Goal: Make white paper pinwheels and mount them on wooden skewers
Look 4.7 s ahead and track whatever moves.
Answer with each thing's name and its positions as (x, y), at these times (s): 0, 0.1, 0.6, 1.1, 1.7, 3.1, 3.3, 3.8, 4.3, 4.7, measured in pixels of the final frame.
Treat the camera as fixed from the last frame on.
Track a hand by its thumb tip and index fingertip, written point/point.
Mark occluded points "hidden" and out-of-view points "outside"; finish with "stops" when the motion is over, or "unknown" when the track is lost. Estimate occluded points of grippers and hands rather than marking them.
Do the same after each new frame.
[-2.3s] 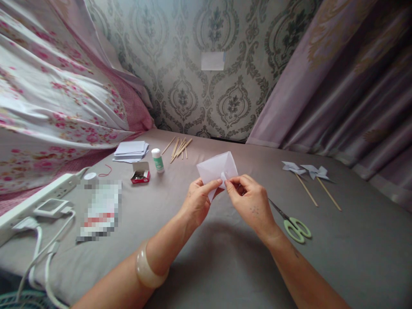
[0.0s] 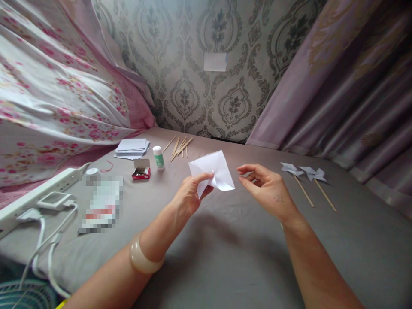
white paper pinwheel: (212, 173) (213, 174) (216, 177) (217, 178) (219, 180) stops
left hand: (214, 175)/(209, 172) (216, 176)/(211, 173) (219, 179)/(214, 176) (221, 180)/(218, 176) (224, 183)/(221, 179) (229, 186)/(227, 183) (229, 186)/(226, 184) (228, 187)/(225, 185) (230, 186)/(227, 182) (229, 185)/(226, 181)
right hand: (240, 177)/(237, 173) (240, 180)/(234, 175) (236, 186)/(227, 187) (234, 185)/(228, 185) (230, 185)/(226, 182) (230, 184)/(230, 187) (230, 184)/(230, 188) (230, 184)/(230, 188) (231, 185)/(230, 189) (228, 184)/(228, 186)

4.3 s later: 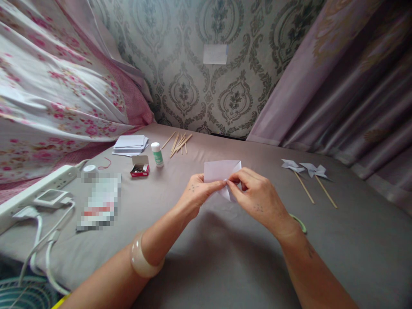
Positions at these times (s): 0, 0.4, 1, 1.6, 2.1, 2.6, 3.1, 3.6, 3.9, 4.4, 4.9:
white paper pinwheel: (223, 179) (221, 178) (220, 178) (221, 177) (227, 173) (226, 171) (221, 173) (216, 172) (214, 172) (217, 174) (217, 177)
left hand: (230, 183)/(227, 178) (228, 182)/(226, 178) (223, 180)/(222, 177) (224, 176)/(221, 177) (224, 175)/(223, 174) (220, 174)/(220, 174) (225, 178)/(222, 177) (218, 174)/(215, 173) (216, 175)/(213, 172) (220, 178)/(218, 174) (221, 181)/(220, 177)
right hand: (230, 182)/(230, 186) (227, 181)/(227, 183) (223, 178)/(220, 179) (224, 179)/(224, 180) (228, 173)/(230, 176) (228, 173)/(229, 176) (224, 176)/(226, 180) (233, 169)/(227, 177) (248, 161)/(242, 173) (238, 169)/(240, 174) (229, 181)/(232, 184)

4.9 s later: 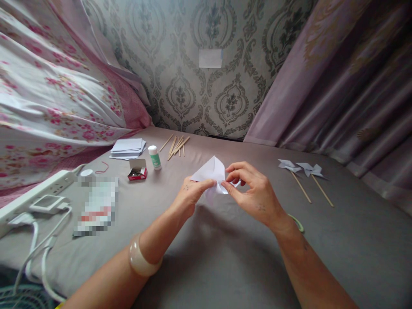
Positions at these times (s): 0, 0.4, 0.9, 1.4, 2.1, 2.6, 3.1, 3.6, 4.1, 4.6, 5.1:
white paper pinwheel: (213, 179) (212, 184) (215, 187) (216, 187) (218, 187) (219, 187) (220, 185) (219, 184) (223, 191) (223, 191) (221, 186)
left hand: (217, 182)/(217, 178) (214, 189)/(214, 186) (216, 191)/(215, 189) (219, 193)/(219, 189) (221, 193)/(220, 189) (221, 193)/(223, 190) (226, 193)/(226, 190) (220, 192)/(224, 190) (225, 198)/(230, 192) (223, 196)/(226, 193) (220, 191)/(222, 189)
right hand: (225, 183)/(227, 186) (225, 200)/(224, 190) (224, 194)/(219, 197) (223, 192)/(221, 190) (224, 192)/(221, 187) (227, 190)/(223, 186) (228, 190)/(224, 184) (238, 169)/(237, 169) (235, 172)/(237, 175) stops

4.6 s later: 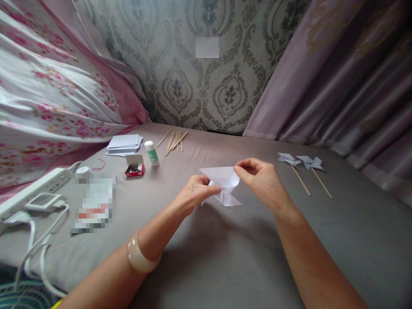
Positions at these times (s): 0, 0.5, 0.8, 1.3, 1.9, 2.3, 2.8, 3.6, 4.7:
white paper pinwheel: (221, 185) (219, 181) (217, 178) (222, 183) (220, 184) (223, 178) (218, 176) (212, 171) (217, 175)
left hand: (221, 191)/(225, 188) (218, 185)/(220, 184) (216, 180)/(215, 179) (222, 186)/(217, 172) (221, 189)/(216, 173) (217, 169)/(219, 172) (219, 178)/(216, 178) (208, 172)/(206, 172) (216, 177)/(213, 178)
right hand: (234, 168)/(235, 170) (235, 168)/(236, 169) (235, 169)/(236, 171) (225, 183)/(227, 165) (221, 186)/(222, 169) (224, 179)/(225, 169) (217, 177)/(224, 170) (237, 169)/(237, 165) (228, 180)/(220, 181)

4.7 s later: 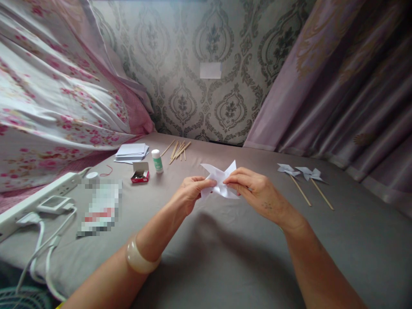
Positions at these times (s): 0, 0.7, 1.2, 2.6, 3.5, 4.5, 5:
left hand: (218, 184)/(216, 185) (225, 186)/(222, 187) (225, 186)/(223, 187) (226, 187)/(224, 188) (222, 187)/(222, 188) (221, 184)/(220, 187) (219, 185)/(217, 188)
right hand: (229, 186)/(222, 187) (227, 185)/(224, 186) (226, 184)/(224, 186) (227, 185)/(226, 187) (224, 185)/(222, 186) (218, 182)/(217, 180) (217, 183)/(216, 182)

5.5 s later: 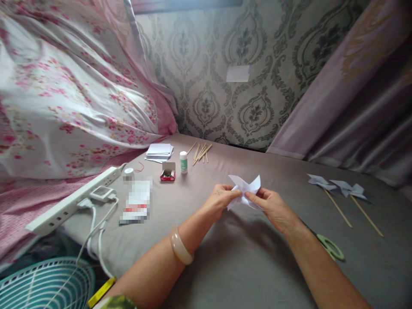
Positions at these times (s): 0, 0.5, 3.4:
white paper pinwheel: (243, 191) (212, 166) (215, 174)
left hand: (244, 194)/(243, 196) (213, 167)/(209, 170) (215, 176)/(212, 178)
right hand: (244, 192)/(242, 191) (245, 191)/(242, 201) (165, 175)/(166, 175)

